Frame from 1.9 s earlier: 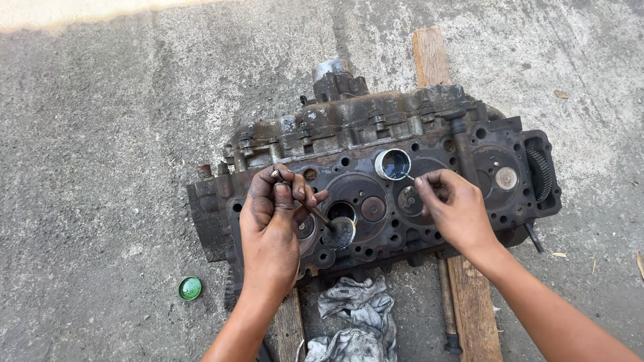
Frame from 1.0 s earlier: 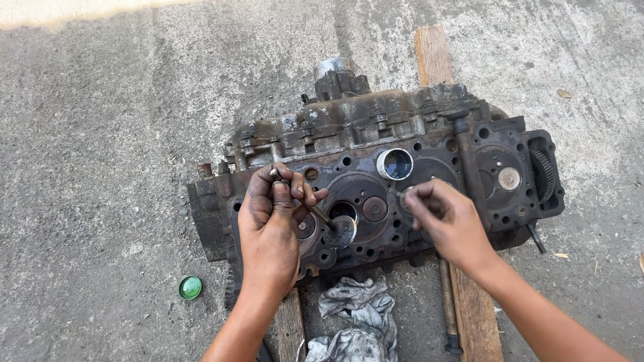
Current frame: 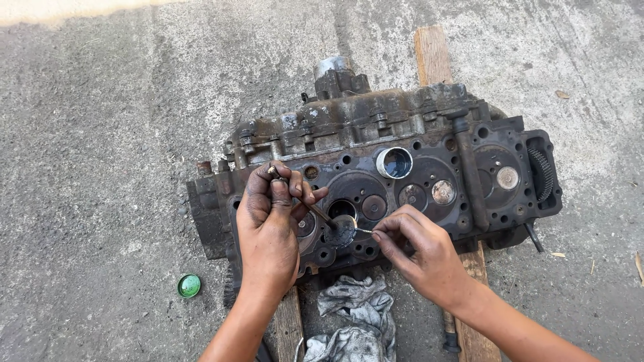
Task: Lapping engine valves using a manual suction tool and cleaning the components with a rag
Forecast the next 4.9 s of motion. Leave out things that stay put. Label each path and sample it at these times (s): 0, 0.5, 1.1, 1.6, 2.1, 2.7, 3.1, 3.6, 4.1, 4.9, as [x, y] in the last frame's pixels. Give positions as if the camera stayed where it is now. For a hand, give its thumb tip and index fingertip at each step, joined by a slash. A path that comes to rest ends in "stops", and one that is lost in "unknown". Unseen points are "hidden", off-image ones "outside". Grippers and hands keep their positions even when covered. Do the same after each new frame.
thin applicator stick: [365, 231] [366, 238] [369, 229] [364, 245] [367, 235] [377, 214] [402, 165] [408, 170] [406, 175] [362, 240]
left hand: [280, 179]/[291, 173] [279, 178]/[290, 172] [278, 180]/[288, 174] [273, 178]/[283, 172] [275, 179]/[284, 174] [276, 180]/[284, 174] [311, 193]/[324, 180] [314, 191]/[318, 170] [308, 186]/[318, 176] [283, 178]/[294, 174]
right hand: [378, 240]/[379, 237] [376, 246]/[377, 241] [381, 238]/[381, 233] [375, 253]/[377, 246] [378, 244]/[379, 238] [385, 218]/[386, 214] [413, 167]/[414, 162] [415, 171]/[430, 178] [415, 183]/[417, 188] [375, 249]/[376, 240]

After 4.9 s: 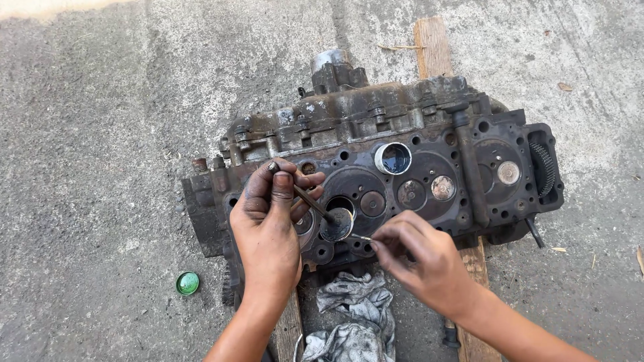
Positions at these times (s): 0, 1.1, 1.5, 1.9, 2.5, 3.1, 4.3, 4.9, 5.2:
thin applicator stick: [363, 237] [360, 232] [350, 241] [361, 226] [360, 226] [361, 229] [409, 169] [405, 183] [373, 233]
left hand: [283, 176]/[294, 171] [281, 175]/[290, 169] [278, 175]/[286, 169] [277, 176]/[286, 170] [270, 177]/[284, 171] [268, 176]/[282, 171] [277, 179]/[292, 174] [273, 177]/[289, 173] [271, 176]/[285, 170]
right hand: [376, 247]/[377, 238] [371, 244]/[373, 234] [363, 255]/[363, 243] [372, 241]/[373, 231] [374, 239]/[372, 229] [374, 242]/[374, 230] [420, 172]/[426, 170] [415, 196]/[416, 191] [386, 245]/[386, 237]

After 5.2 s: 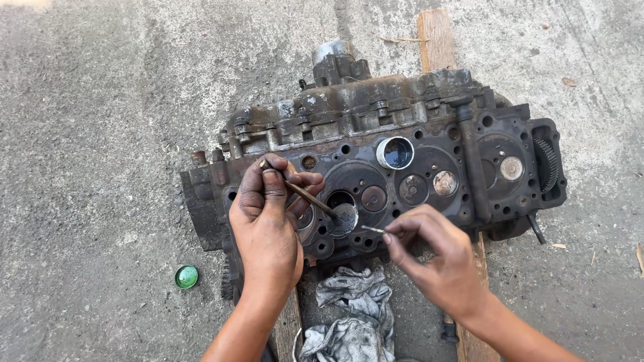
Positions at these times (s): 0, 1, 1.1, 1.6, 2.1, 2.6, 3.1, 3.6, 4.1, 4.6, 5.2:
engine valve: [313, 200] [314, 202] [315, 202] [316, 204] [313, 202] [312, 201] [317, 208] [310, 206] [326, 218] [368, 274] [378, 215]
thin applicator stick: [374, 229] [373, 228] [369, 236] [376, 220] [369, 232] [359, 239] [374, 220] [407, 154] hidden hidden hidden
left hand: [269, 171]/[284, 165] [267, 172]/[284, 165] [265, 171]/[281, 166] [263, 172]/[280, 166] [265, 170]/[280, 163] [268, 172]/[278, 165] [265, 174]/[281, 165] [249, 182]/[259, 173] [271, 191]/[282, 183] [329, 223]/[345, 223] [381, 271]/[399, 271]
right hand: [387, 242]/[388, 233] [382, 240]/[384, 229] [381, 247]/[384, 237] [386, 234]/[388, 225] [382, 245]/[383, 234] [373, 251]/[373, 240] [386, 235]/[387, 225] [421, 160]/[419, 155] [422, 176]/[414, 166] [375, 278]/[363, 274] [372, 220]/[365, 210]

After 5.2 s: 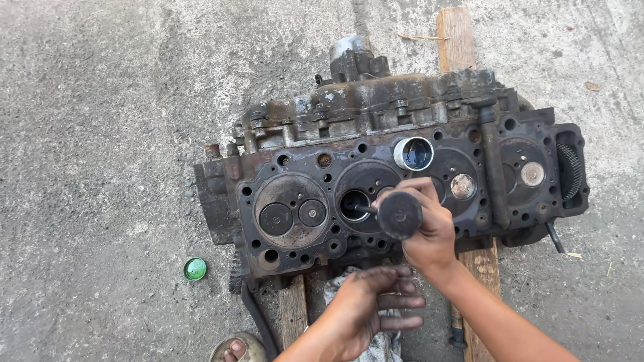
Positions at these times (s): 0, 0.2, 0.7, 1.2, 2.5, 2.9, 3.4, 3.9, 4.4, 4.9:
engine valve: [390, 213] [378, 207] [377, 204] [376, 209] [378, 217] [378, 217] [378, 217] [378, 217] [378, 217] [371, 216]
left hand: [389, 271]/[407, 271] [388, 280]/[404, 279] [384, 286]/[401, 283] [397, 294]/[410, 293] [393, 306]/[407, 304] [390, 307]/[404, 305] [388, 307]/[401, 305] [387, 308]/[401, 306] [362, 281]/[379, 258] [341, 268]/[366, 235]
right hand: [383, 218]/[377, 208] [380, 213]/[374, 203] [378, 209]/[372, 197] [377, 212]/[371, 200] [421, 150]/[430, 147] [425, 150]/[433, 149] [422, 152]/[424, 145] [433, 148]/[437, 140] [439, 149]/[443, 143] [443, 182]/[444, 170]

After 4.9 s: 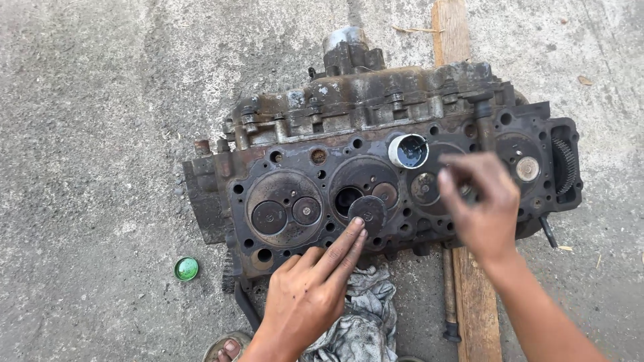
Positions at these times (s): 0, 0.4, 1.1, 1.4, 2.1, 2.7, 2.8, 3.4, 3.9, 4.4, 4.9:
engine valve: [366, 214] [360, 211] [350, 207] stops
stained gray-white rag: [362, 322] [362, 322] [352, 335] [352, 344] [368, 324] [363, 323] [359, 322] [369, 329] [361, 339] [360, 332] [360, 332]
suction valve lapping tool: [485, 131] [485, 131] [485, 131] [485, 131] [485, 131] [485, 131] [485, 131] [485, 131] [482, 197] [373, 196] [351, 192]
left hand: [336, 267]/[361, 234] [328, 261]/[353, 228] [331, 252]/[342, 213] [347, 279]/[346, 252] [337, 285]/[340, 289] [342, 277]/[353, 269] [338, 278]/[351, 276] [321, 299]/[323, 280] [331, 294]/[334, 262] [344, 298]/[353, 281] [346, 197]/[353, 188]
right hand: [438, 178]/[439, 166] [359, 354]/[357, 325] [361, 350]/[370, 334] [362, 357]/[369, 350] [393, 291]/[409, 293] [363, 313]/[354, 299] [363, 313]/[349, 293] [486, 203]/[520, 187] [500, 218]/[492, 176] [390, 195]/[395, 182] [357, 198]/[358, 184]

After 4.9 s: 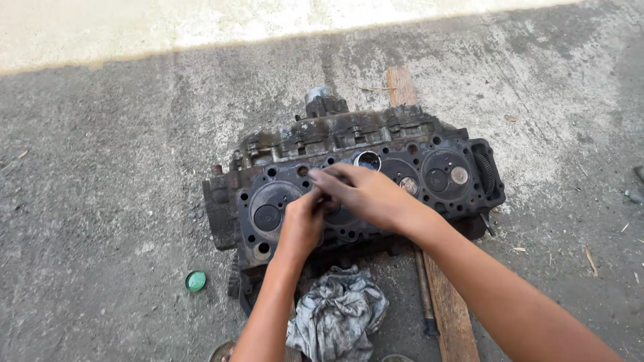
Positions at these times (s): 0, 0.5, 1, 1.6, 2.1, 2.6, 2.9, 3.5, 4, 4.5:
suction valve lapping tool: [326, 197] [363, 203] [362, 200] [354, 196] [353, 202] [352, 201] [351, 201] [349, 199] [318, 190] [347, 177]
left hand: [325, 211]/[330, 202] [303, 237]/[297, 207] [305, 237]/[300, 209] [298, 239]/[298, 210] [336, 198]/[344, 172] [362, 180]/[361, 193] [358, 190]/[358, 210] [351, 176]/[336, 139] [312, 153]/[310, 118] [340, 173]/[331, 137]
right hand: [325, 188]/[329, 189] [340, 183]/[353, 215] [344, 183]/[350, 205] [335, 195]/[342, 208] [331, 199]/[338, 215] [332, 209]/[336, 199] [327, 218]/[331, 192] [346, 158]/[337, 121] [334, 190]/[327, 152] [335, 186]/[321, 145]

